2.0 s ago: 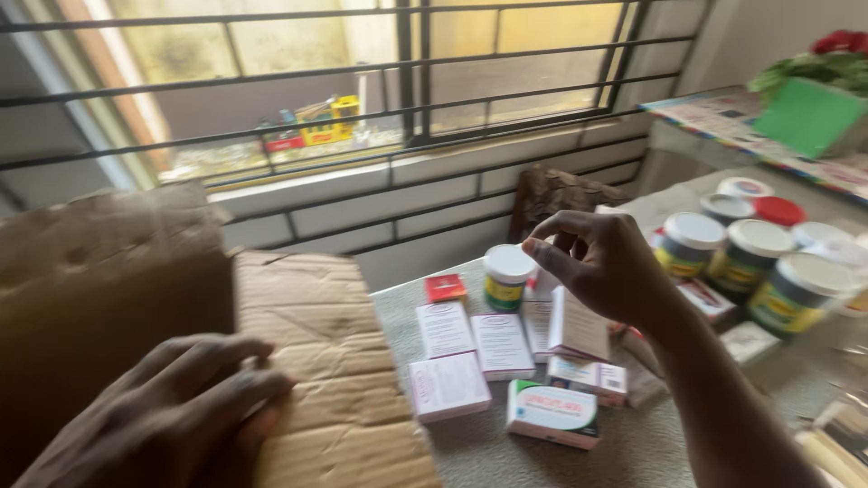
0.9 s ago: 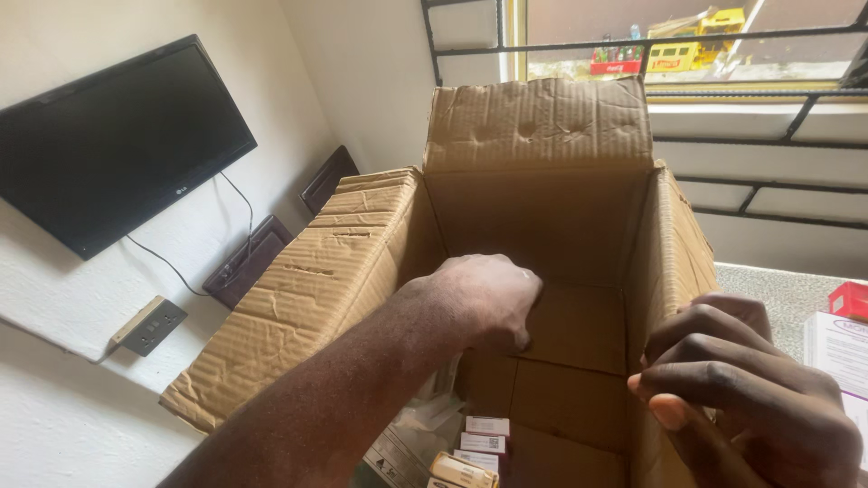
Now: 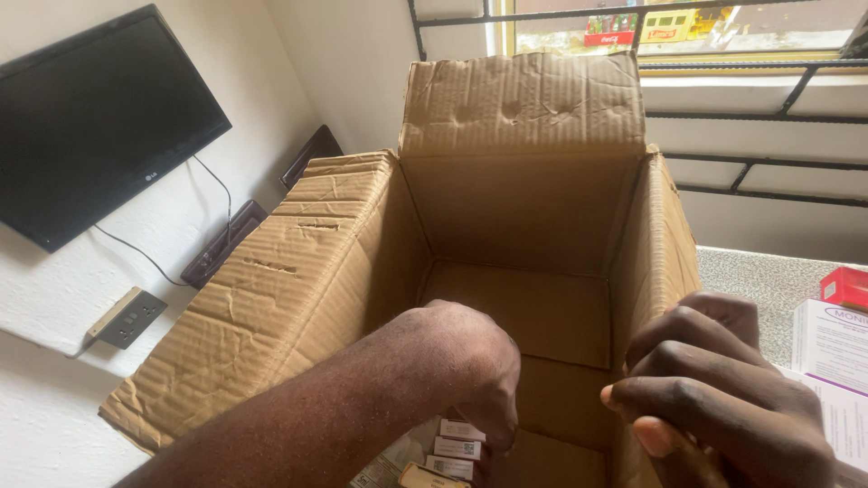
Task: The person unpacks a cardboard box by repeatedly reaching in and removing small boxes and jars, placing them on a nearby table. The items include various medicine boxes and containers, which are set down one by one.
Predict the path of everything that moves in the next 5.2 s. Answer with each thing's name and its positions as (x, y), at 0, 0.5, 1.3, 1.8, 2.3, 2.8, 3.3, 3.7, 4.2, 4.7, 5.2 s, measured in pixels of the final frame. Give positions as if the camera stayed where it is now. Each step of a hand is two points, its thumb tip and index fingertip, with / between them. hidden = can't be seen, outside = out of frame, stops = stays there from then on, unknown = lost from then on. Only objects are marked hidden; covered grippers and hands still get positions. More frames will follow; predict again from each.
red Lofnac 100 medicine box: (461, 430) (461, 434) (648, 251) (711, 275) outside outside outside stops
left hand: (484, 455)/(464, 410) (496, 474)/(467, 421) (642, 234)/(650, 240) (617, 196)/(648, 281) (622, 325)/(583, 278) (596, 298)/(556, 260) (600, 307)/(560, 270) (599, 324)/(612, 304) (542, 434)/(518, 423) (484, 455)/(456, 421) outside/(447, 452)
right hand: (625, 406)/(619, 392) (647, 422)/(625, 409) (758, 371)/(863, 264) outside outside outside outside outside outside/(819, 456) (649, 486)/(631, 425) outside/(626, 424)

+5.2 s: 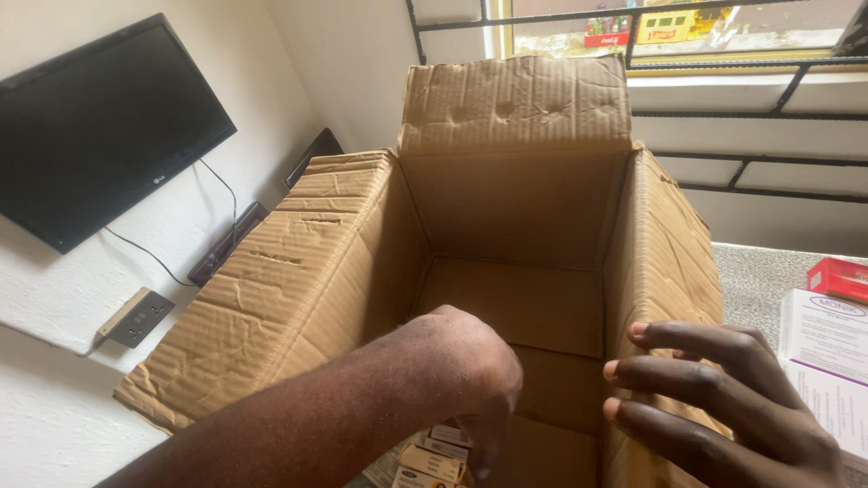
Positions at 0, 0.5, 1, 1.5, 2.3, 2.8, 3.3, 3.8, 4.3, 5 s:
red Lofnac 100 medicine box: (452, 435) (522, 380) (631, 226) (754, 343) outside outside outside hidden hidden hidden
left hand: (478, 481)/(452, 435) (524, 377)/(498, 356) (590, 169)/(601, 207) (642, 264)/(621, 302) unknown
right hand: (625, 473)/(617, 401) outside/(628, 406) (702, 417)/(776, 355) (865, 412)/outside outside outside outside outside/(784, 426) (601, 434)/(611, 409) (592, 422)/(618, 412)

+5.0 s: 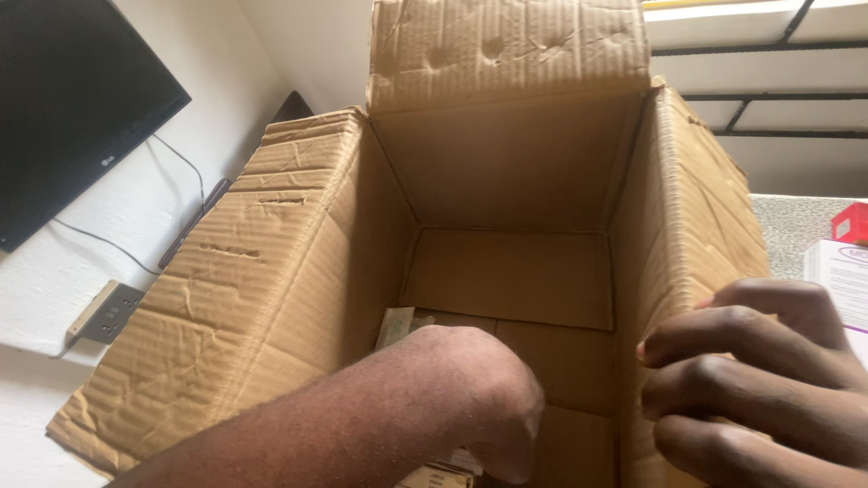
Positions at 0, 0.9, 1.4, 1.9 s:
red Lofnac 100 medicine box: hidden (634, 229) (857, 301) outside
left hand: (510, 464)/(482, 452) (550, 129)/(591, 173) (701, 196)/(727, 195) (714, 221)/(768, 187)
right hand: (637, 446)/(670, 435) (749, 471)/(801, 424) (809, 372)/outside outside

